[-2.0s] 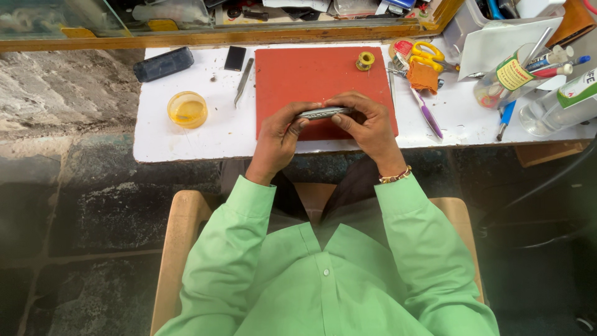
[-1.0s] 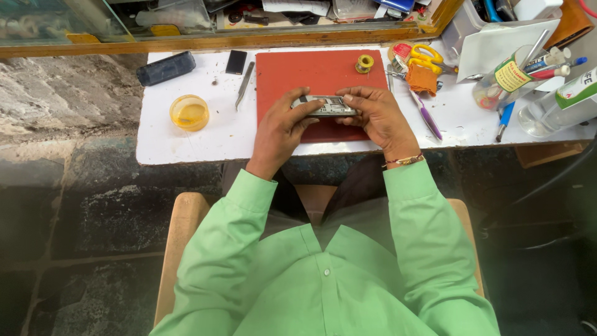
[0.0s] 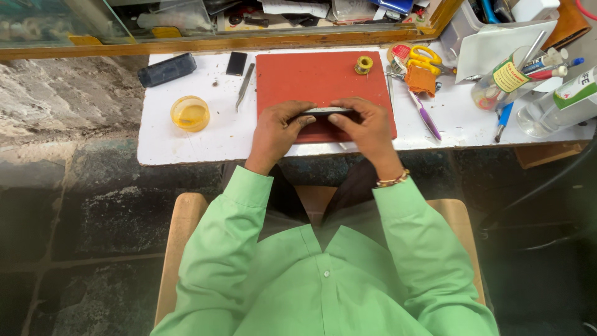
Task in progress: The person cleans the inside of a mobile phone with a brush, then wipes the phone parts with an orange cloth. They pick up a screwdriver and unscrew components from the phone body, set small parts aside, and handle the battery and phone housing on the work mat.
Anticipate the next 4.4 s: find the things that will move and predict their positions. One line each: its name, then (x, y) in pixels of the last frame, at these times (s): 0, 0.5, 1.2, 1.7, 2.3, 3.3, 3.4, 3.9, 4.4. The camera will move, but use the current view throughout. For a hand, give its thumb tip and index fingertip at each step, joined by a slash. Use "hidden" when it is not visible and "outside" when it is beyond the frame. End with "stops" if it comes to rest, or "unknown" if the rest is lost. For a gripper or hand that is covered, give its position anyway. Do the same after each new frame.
silver phone body: (324, 112) (325, 112) (326, 105) (319, 85) (317, 82) (311, 95) (311, 94) (318, 85) (327, 78)
left hand: (313, 119)/(312, 105) (310, 118)/(311, 105) (311, 124)/(315, 106) (311, 148)/(320, 138) (314, 148)/(314, 121) (308, 148)/(309, 135) (307, 147)/(309, 135) (292, 120)/(280, 108) (241, 120)/(233, 123)
right hand: (333, 119)/(332, 105) (344, 116)/(341, 104) (347, 122)/(343, 109) (354, 143)/(349, 139) (351, 140)/(356, 121) (323, 146)/(324, 130) (323, 143)/(324, 129) (326, 129)/(325, 120) (404, 98)/(411, 86)

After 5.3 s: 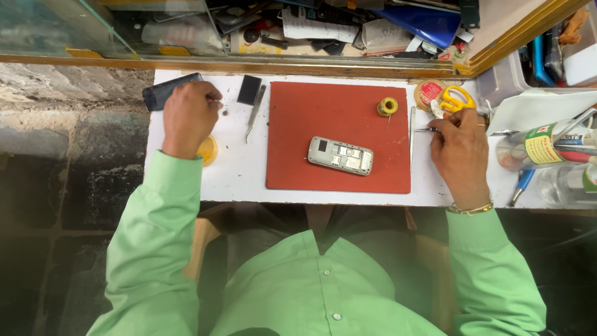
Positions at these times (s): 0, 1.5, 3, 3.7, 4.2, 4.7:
grey precision screwdriver: (435, 130) (454, 120) (405, 147) (423, 146) (400, 169) (393, 168)
left hand: (216, 103)/(218, 98) (281, 124)/(275, 119) (352, 144)/(342, 136) (351, 158)/(344, 137) (317, 175)/(315, 144) (318, 175)/(317, 145)
right hand: (437, 137)/(434, 124) (463, 115)/(474, 93) (402, 150)/(448, 139) (407, 152)/(465, 138) (389, 179)/(428, 159) (382, 176)/(414, 157)

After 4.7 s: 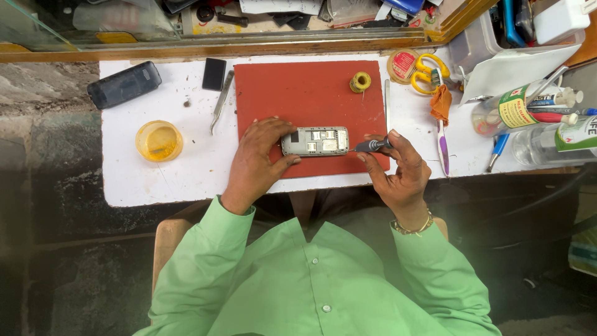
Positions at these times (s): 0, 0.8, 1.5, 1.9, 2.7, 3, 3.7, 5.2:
grey precision screwdriver: (372, 146) (369, 145) (361, 146) (365, 145) (368, 143) (368, 143) (362, 140) (384, 142)
left hand: (298, 160)/(293, 129) (299, 160)/(294, 130) (299, 159)/(294, 130) (299, 159)/(294, 130) (299, 159)/(294, 130) (300, 158)/(296, 130) (300, 159)/(296, 131) (229, 74)/(202, 71)
right hand: (362, 154)/(392, 132) (364, 153)/(387, 130) (356, 155)/(374, 132) (353, 153)/(372, 128) (354, 152)/(377, 128) (351, 149)/(377, 126) (351, 152)/(377, 126) (368, 149)/(408, 130)

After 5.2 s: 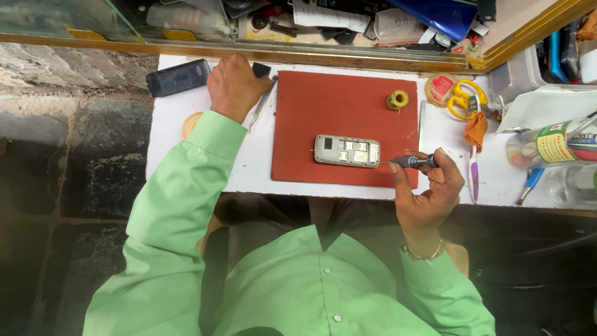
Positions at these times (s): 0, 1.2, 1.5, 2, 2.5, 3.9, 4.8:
grey precision screwdriver: (411, 161) (414, 162) (419, 162) (441, 160) (429, 159) (419, 156) (425, 144)
small black rectangular phone part: (260, 71) (231, 83) stops
left hand: (266, 80)/(241, 74) (213, 105)/(201, 103) (213, 103)/(206, 102) (233, 101)/(223, 96) (360, 162)/(346, 153) (361, 155)/(346, 149) (325, 170)/(326, 133)
right hand: (394, 167)/(438, 152) (397, 167)/(440, 151) (401, 167)/(446, 152) (420, 162)/(479, 154) (409, 163)/(476, 150) (402, 161)/(461, 154) (410, 153)/(461, 138)

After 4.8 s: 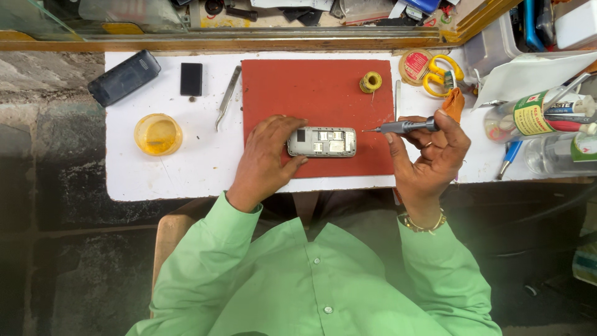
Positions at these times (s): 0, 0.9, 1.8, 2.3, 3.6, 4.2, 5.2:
grey precision screwdriver: (404, 126) (382, 128) (404, 127) (406, 131) (399, 142) (401, 142) (402, 129)
left hand: (305, 161)/(303, 122) (304, 163)/(304, 125) (340, 141)/(354, 137) (340, 140)/(346, 144) (339, 140)/(338, 138) (338, 139)/(340, 138) (299, 159)/(297, 122)
right hand: (389, 136)/(439, 117) (372, 136)/(408, 115) (393, 135)/(445, 109) (390, 140)/(448, 118) (385, 148)/(440, 140) (385, 148)/(443, 141) (390, 137)/(437, 119)

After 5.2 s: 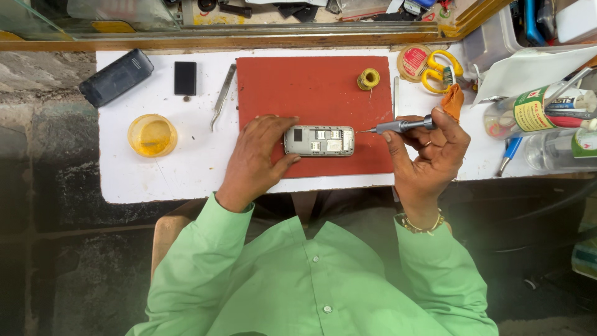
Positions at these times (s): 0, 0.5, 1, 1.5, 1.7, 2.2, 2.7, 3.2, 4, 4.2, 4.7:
grey precision screwdriver: (401, 126) (391, 128) (384, 126) (364, 115) (370, 115) (364, 114) (365, 113) (366, 112) (368, 110) (371, 113) (376, 112)
right hand: (388, 134)/(436, 116) (380, 137)/(423, 118) (373, 132)/(411, 112) (359, 128)/(379, 98) (357, 123)/(379, 93) (356, 128)/(373, 97) (357, 129)/(377, 97) (358, 129)/(378, 100) (357, 128)/(384, 96) (356, 123)/(384, 91) (359, 123)/(392, 91)

